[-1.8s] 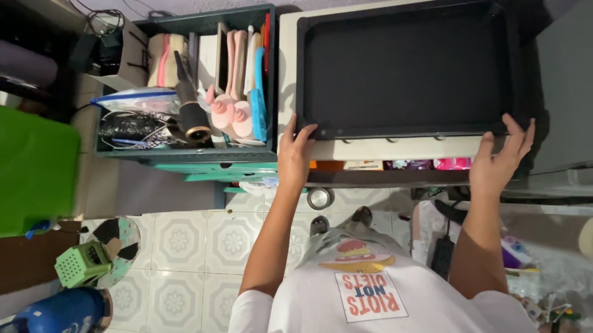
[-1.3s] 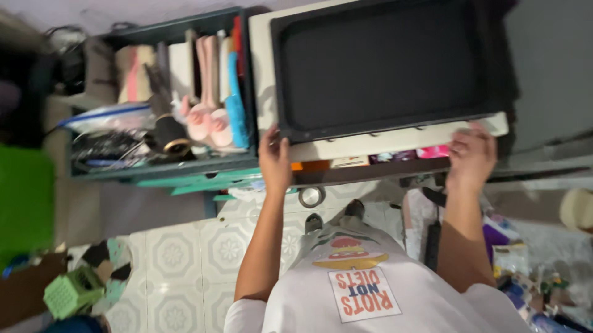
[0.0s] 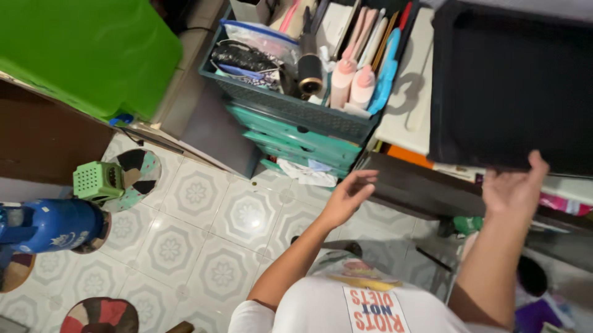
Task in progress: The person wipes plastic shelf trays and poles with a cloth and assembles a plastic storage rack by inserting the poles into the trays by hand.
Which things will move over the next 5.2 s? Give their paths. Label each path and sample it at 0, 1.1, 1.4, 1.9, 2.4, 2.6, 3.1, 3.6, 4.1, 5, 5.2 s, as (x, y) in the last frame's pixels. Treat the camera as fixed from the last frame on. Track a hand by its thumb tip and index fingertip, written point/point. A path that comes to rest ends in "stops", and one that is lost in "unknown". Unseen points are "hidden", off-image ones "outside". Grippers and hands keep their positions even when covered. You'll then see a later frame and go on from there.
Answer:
black plastic shelf tray: (514, 91) (326, 35) (316, 32) stops
black plastic pole: hidden hidden hidden hidden hidden hidden outside outside outside (21, 175) (28, 219)
black plastic pole: hidden hidden hidden hidden hidden hidden outside outside outside (15, 165) (21, 209)
black plastic pole: hidden hidden hidden hidden hidden hidden outside outside outside outside (1, 205)
left hand: (370, 185)/(372, 170) (281, 79)/(283, 77) (256, 122)/(273, 117) (133, 196)/(146, 184) (31, 222)/(46, 210) outside/(8, 187) outside outside outside outside (5, 185)/(24, 177)
right hand: (536, 151)/(521, 134) (367, 110)/(360, 98) (332, 133)/(321, 129) (177, 172)/(176, 164) (67, 181)/(67, 184) (41, 143)/(40, 147) outside outside outside (20, 200)/(39, 193) (8, 249)/(42, 236)

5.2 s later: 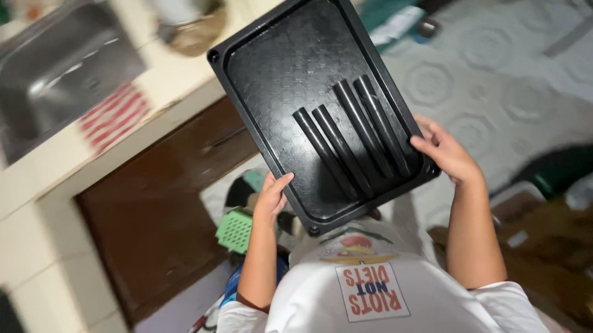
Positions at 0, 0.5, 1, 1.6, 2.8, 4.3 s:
black plastic shelf tray: (322, 111) (508, 82) outside outside outside outside
black plastic pole: (382, 125) (559, 94) outside outside outside outside
black plastic pole: (362, 130) (545, 93) outside outside outside outside
black plastic pole: (341, 150) (534, 104) outside outside outside outside
black plastic pole: (322, 153) (503, 114) outside outside outside outside
left hand: (291, 174)/(290, 160) (438, 134)/(438, 123) (521, 45)/(525, 34) outside outside outside
right hand: (415, 141)/(410, 120) (483, 143)/(559, 102) (564, 53)/outside outside outside outside

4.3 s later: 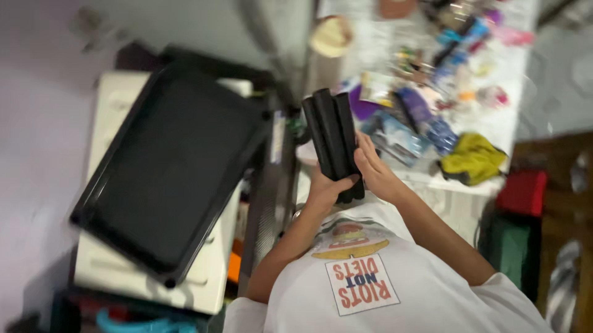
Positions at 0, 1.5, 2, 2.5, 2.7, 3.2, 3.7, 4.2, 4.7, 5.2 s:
black plastic pole: (348, 139) (476, 138) (486, 147) (496, 155) (500, 131) (506, 142) (509, 141) (414, 142) (325, 138) (227, 148)
black plastic pole: (339, 143) (555, 152) (572, 167) (562, 185) (550, 185) (578, 196) (521, 185) (478, 188) (342, 197) (181, 184)
black plastic pole: (332, 143) (461, 143) (475, 150) (465, 167) (459, 163) (474, 171) (438, 165) (396, 164) (304, 165) (200, 160)
black plastic pole: (321, 143) (454, 143) (466, 151) (456, 166) (449, 160) (465, 172) (430, 166) (386, 166) (290, 167) (182, 167)
yellow and gray cloth: (473, 159) (466, 171) (481, 165) (497, 118) (480, 130) (501, 116) (512, 130) (442, 179) (379, 166) (295, 156)
left hand: (355, 178)/(341, 151) (488, 182)/(464, 157) (493, 197)/(460, 165) (489, 212)/(471, 178) (478, 210)/(466, 180) (487, 218)/(482, 187) (466, 199)/(461, 180) (429, 193)/(413, 164) (336, 197)/(334, 164) (225, 175)/(223, 151)
right hand: (358, 150)/(351, 130) (493, 167)/(483, 164) (482, 168)/(470, 157) (503, 133)/(483, 137) (485, 145)/(483, 124) (526, 116)/(503, 109) (526, 123)/(517, 115) (446, 153)/(432, 160) (373, 159)/(365, 159) (274, 148)/(282, 154)

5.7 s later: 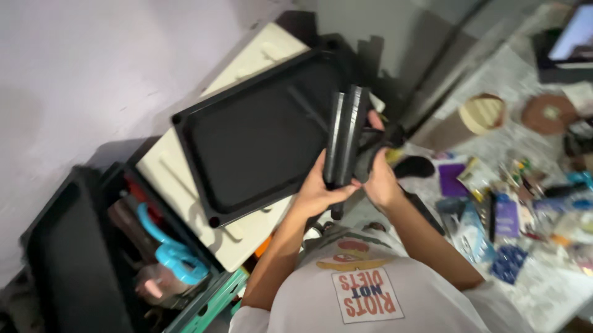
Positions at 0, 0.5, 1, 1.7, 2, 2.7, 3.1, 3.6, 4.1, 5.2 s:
black plastic pole: (350, 157) (442, 173) (486, 175) (426, 154) (379, 159) (324, 110) stops
black plastic pole: (352, 137) (428, 158) (445, 159) (396, 124) (370, 130) (269, 106) (389, 128) (419, 168) (423, 134) (395, 201)
black plastic pole: (335, 139) (408, 154) (430, 156) (387, 131) (357, 136) (259, 121) (360, 148) (383, 164) (400, 154) (364, 132)
yellow and gray cloth: (378, 153) (479, 152) (526, 158) (433, 175) (384, 192) (389, 170) (384, 165) (443, 137) (433, 163) (398, 199)
left hand: (352, 184)/(344, 153) (412, 207)/(410, 172) (434, 209)/(430, 182) (411, 181)/(414, 145) (379, 179)/(383, 155) (301, 132)/(291, 128) (372, 176)/(363, 165) (397, 214)/(401, 205) (408, 187)/(394, 167) (381, 168)/(372, 160)
right hand: (389, 140)/(373, 121) (459, 156)/(459, 147) (528, 149)/(529, 137) (436, 162)/(423, 162) (377, 195)/(368, 183) (425, 157)/(382, 146) (361, 172)/(405, 126) (463, 128)/(455, 86) (472, 166)/(437, 128) (385, 204)/(385, 195)

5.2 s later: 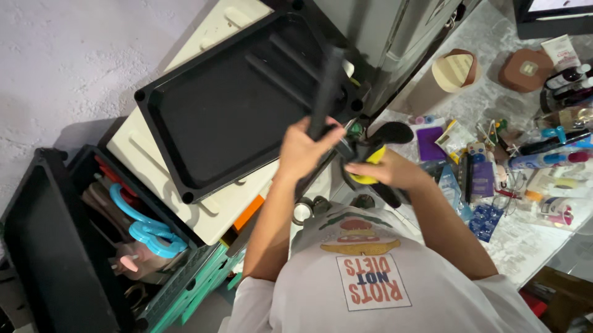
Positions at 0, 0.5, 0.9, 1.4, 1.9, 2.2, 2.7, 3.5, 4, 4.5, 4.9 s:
black plastic pole: (363, 166) (316, 125) (274, 77) stops
black plastic pole: (324, 97) (276, 97) (227, 93) (360, 130) (373, 137) (417, 119) (382, 141) (385, 121) (319, 126) (263, 151) (206, 157)
yellow and gray cloth: (365, 165) (350, 161) (352, 144) (362, 132) (391, 118) (408, 137) (406, 176) (426, 171) (381, 117) (262, 130) (237, 130)
left hand: (343, 132)/(335, 126) (314, 120)/(310, 124) (258, 92)/(255, 99) (350, 165)/(338, 149) (360, 159)/(350, 147) (372, 171)/(367, 140) (399, 116)/(411, 103) (416, 112)/(430, 103) (342, 137)/(345, 137) (275, 177)/(276, 174) (220, 155)/(231, 160)
right hand: (352, 170)/(353, 162) (335, 159)/(340, 163) (375, 121)/(351, 121) (342, 124)/(353, 103) (387, 112)/(379, 108) (404, 127)/(401, 128) (392, 181)/(386, 169) (418, 178)/(419, 174) (416, 118)/(383, 99) (256, 78)/(242, 105) (224, 122)/(217, 94)

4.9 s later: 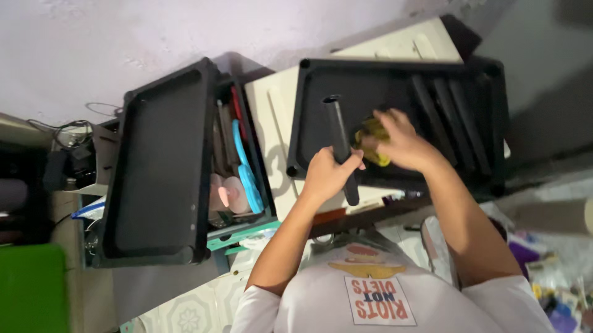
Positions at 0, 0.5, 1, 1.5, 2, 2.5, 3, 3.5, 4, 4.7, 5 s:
black plastic shelf tray: (397, 125) (395, 122) (400, 117) (404, 120) (397, 114) (397, 114) (369, 140) (366, 137) (369, 131) (375, 123) (363, 108)
black plastic pole: (471, 128) (471, 128) (471, 128) (471, 128) (480, 96) (490, 62) (520, 22) (506, 20) (495, 28) outside outside
black plastic pole: (341, 148) (338, 34) (308, 35) (301, 30) (295, 20) (295, 20) (295, 20) (295, 20) (292, 18) (259, 57) (245, 56)
yellow and gray cloth: (375, 141) (367, 124) stops
left hand: (358, 156)/(358, 164) (325, 103)/(288, 60) (313, 76)/(298, 75) (309, 81)/(296, 77) (345, 83)/(332, 71) (472, 18)/outside (458, 73)/(465, 56) (455, 61)/(462, 48) (459, 56)/(471, 35) (280, 130)/(272, 124) (277, 126)/(261, 116)
right hand: (369, 128)/(379, 101) (325, 11)/(331, 11) outside/(305, 5) (281, 9)/(290, 20) (405, 74)/(413, 70) (480, 93)/(508, 78) (494, 21)/(502, 20) (484, 12)/(484, 27) (468, 107)/(492, 88) (472, 84)/(485, 73) (449, 63)/(458, 52)

